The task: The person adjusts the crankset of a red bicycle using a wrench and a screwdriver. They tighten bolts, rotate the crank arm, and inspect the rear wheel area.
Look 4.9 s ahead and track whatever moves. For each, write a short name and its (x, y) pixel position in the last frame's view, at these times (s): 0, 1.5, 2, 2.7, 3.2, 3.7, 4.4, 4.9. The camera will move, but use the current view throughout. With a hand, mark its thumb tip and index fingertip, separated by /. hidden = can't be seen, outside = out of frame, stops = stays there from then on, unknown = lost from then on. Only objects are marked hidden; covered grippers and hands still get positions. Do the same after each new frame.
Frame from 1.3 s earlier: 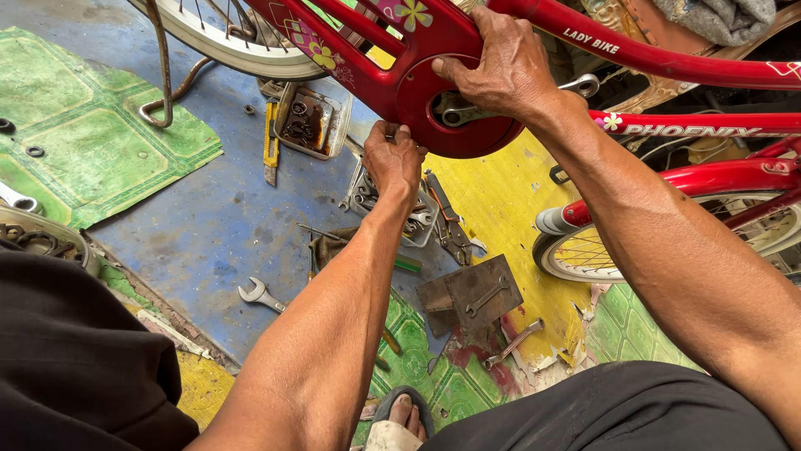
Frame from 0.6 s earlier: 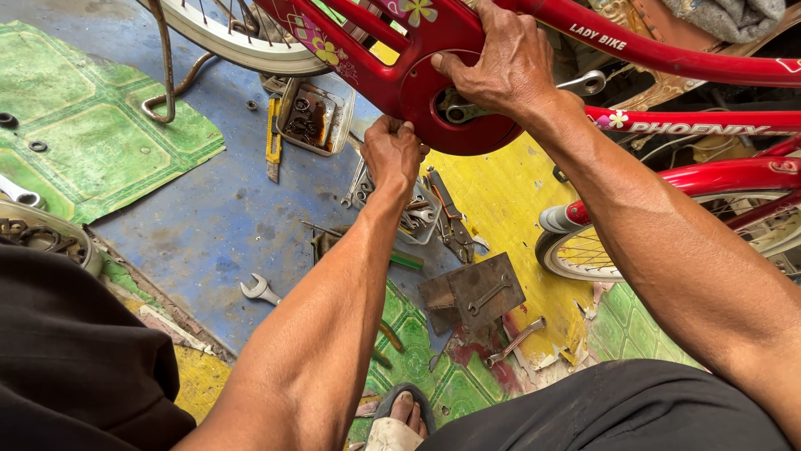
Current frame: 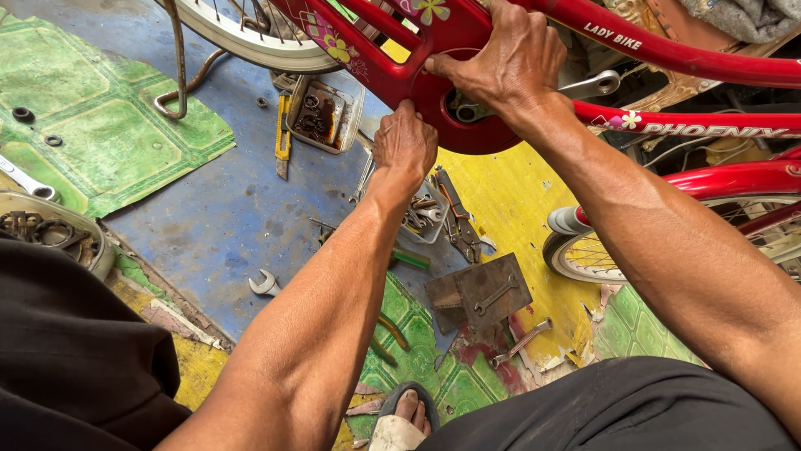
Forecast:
left hand: (416, 119)/(416, 127) (431, 125)/(404, 99) (428, 134)/(404, 102) (416, 130)/(403, 98) (436, 120)/(405, 98) stops
right hand: (433, 64)/(476, 11) (423, 67)/(474, 52) (434, 64)/(481, 45) (430, 63)/(479, 38) outside (497, 167)/(493, 128) (483, 165)/(479, 117) (481, 160)/(476, 118)

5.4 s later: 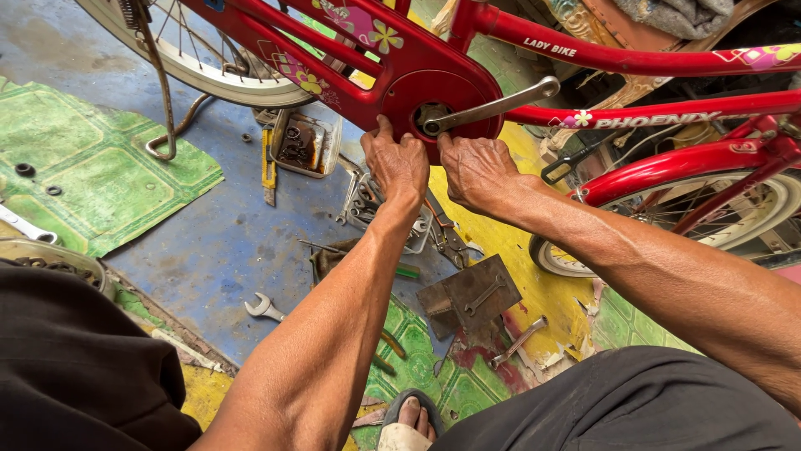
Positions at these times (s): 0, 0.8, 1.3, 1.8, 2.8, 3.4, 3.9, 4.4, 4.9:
left hand: (407, 139)/(380, 117) (411, 134)/(383, 115) (419, 139)/(394, 124) (398, 110)/(407, 143) (393, 143)/(384, 145) (391, 144)/(389, 149) (394, 145)/(391, 150) (393, 142)/(379, 143) (391, 134)/(388, 140)
right hand: (454, 171)/(449, 135) (413, 79)/(437, 40) (407, 83)/(433, 28) (416, 78)/(443, 46) (436, 71)/(456, 82) (429, 168)/(434, 164) (430, 165)/(434, 161) (475, 148)/(486, 155) unknown

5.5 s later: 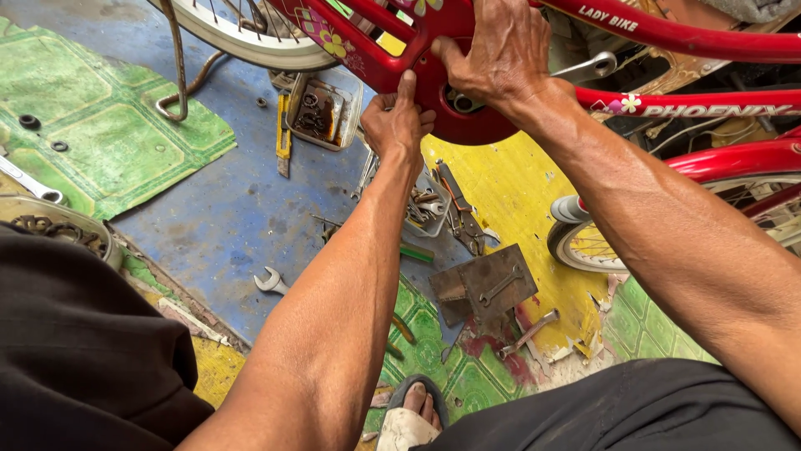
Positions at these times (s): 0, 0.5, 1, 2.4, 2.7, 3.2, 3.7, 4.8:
green-handled screwdriver: (405, 249) (405, 249) (405, 249) (405, 249) (405, 249) (405, 249) (405, 249) (370, 241)
left hand: (411, 74)/(410, 98) (409, 94)/(401, 114) (414, 97)/(403, 104) (471, 143)/(437, 127) (478, 140)/(441, 130) (476, 139)/(438, 130) (397, 163)/(391, 158) (342, 198)/(340, 196)
right hand: (441, 45)/outside (437, 53)/outside (443, 48)/(470, 28) (539, 57)/(549, 63) (546, 72)/(556, 79) unknown

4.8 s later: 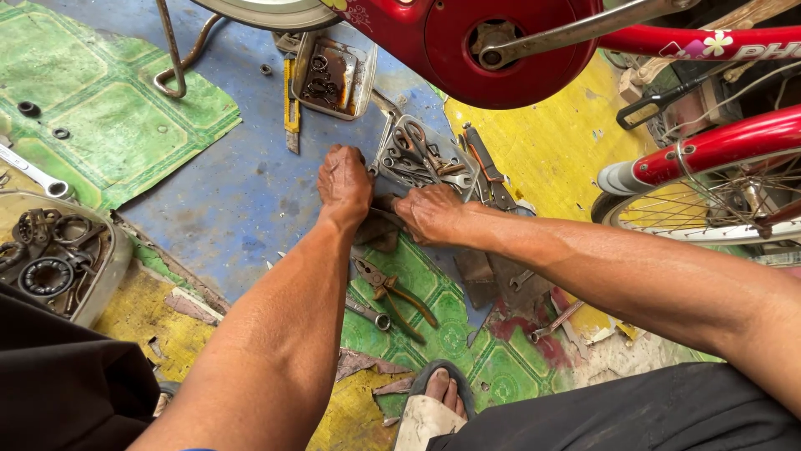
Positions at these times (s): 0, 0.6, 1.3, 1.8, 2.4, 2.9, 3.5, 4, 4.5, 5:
green-handled screwdriver: (390, 218) (410, 225) (391, 185) (405, 182) (414, 178) (418, 168) (419, 181) (417, 159) (413, 158) (409, 154)
left hand: (361, 171)/(359, 168) (359, 145)/(352, 144) (353, 64)/(353, 73) (352, 43)/(360, 42) (357, 42)/(367, 42) (361, 54)/(369, 59) (412, 26)/(423, 33) (432, 16)/(439, 14) (432, 10)/(443, 20) (432, 7)/(438, 23)
right hand: (406, 217)/(407, 213) (410, 235)/(419, 217) (388, 165)/(390, 183) (400, 144)/(392, 160) (411, 138)/(399, 153) (412, 143)/(409, 145) (418, 117)/(403, 138) (424, 94)/(413, 108) (421, 85)/(416, 102) (419, 76)/(410, 96)

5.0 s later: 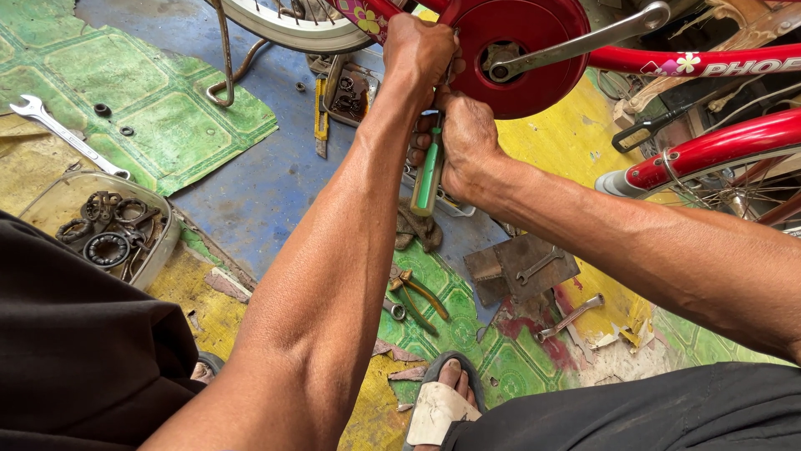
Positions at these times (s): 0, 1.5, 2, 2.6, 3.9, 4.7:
green-handled screwdriver: (436, 135) (430, 125) (436, 125) (434, 128) (449, 115) (460, 130)
left hand: (448, 36)/(453, 50) (455, 44)/(450, 58) (454, 37)/(460, 48) (467, 40)/(456, 57) (437, 65)/(449, 60) (466, 46)/(473, 48)
right hand: (437, 90)/(429, 107) (439, 61)/(435, 65) (448, 60)/(450, 68) (446, 60)/(445, 62) (455, 57)/(453, 60) (463, 103)/(455, 129)

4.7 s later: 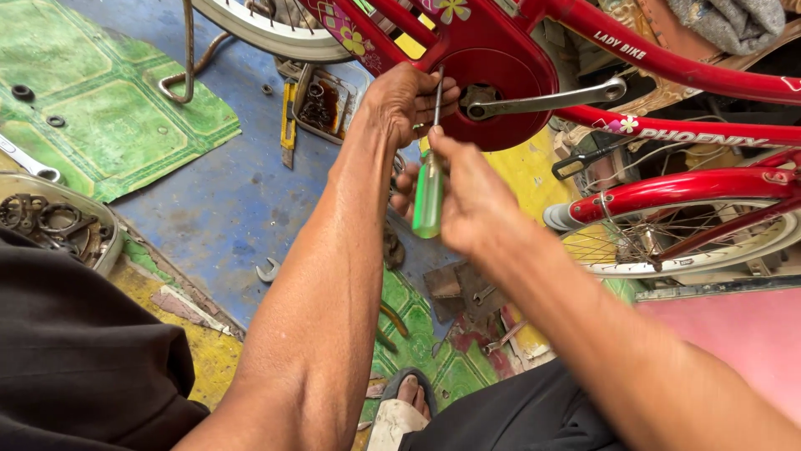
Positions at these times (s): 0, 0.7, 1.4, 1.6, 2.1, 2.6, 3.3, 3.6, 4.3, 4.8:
green-handled screwdriver: (433, 157) (428, 155) (425, 155) (424, 159) (422, 152) (422, 155) (425, 143) (421, 151) (423, 143) (427, 139)
right hand: (438, 132)/(428, 155) (450, 137)/(418, 150) (444, 132)/(420, 160) (433, 137)/(422, 160) (443, 134)/(409, 153) (428, 126)/(417, 147) (446, 128)/(413, 132) (434, 114)/(409, 149) (445, 124)/(412, 136) (452, 128)/(415, 130)

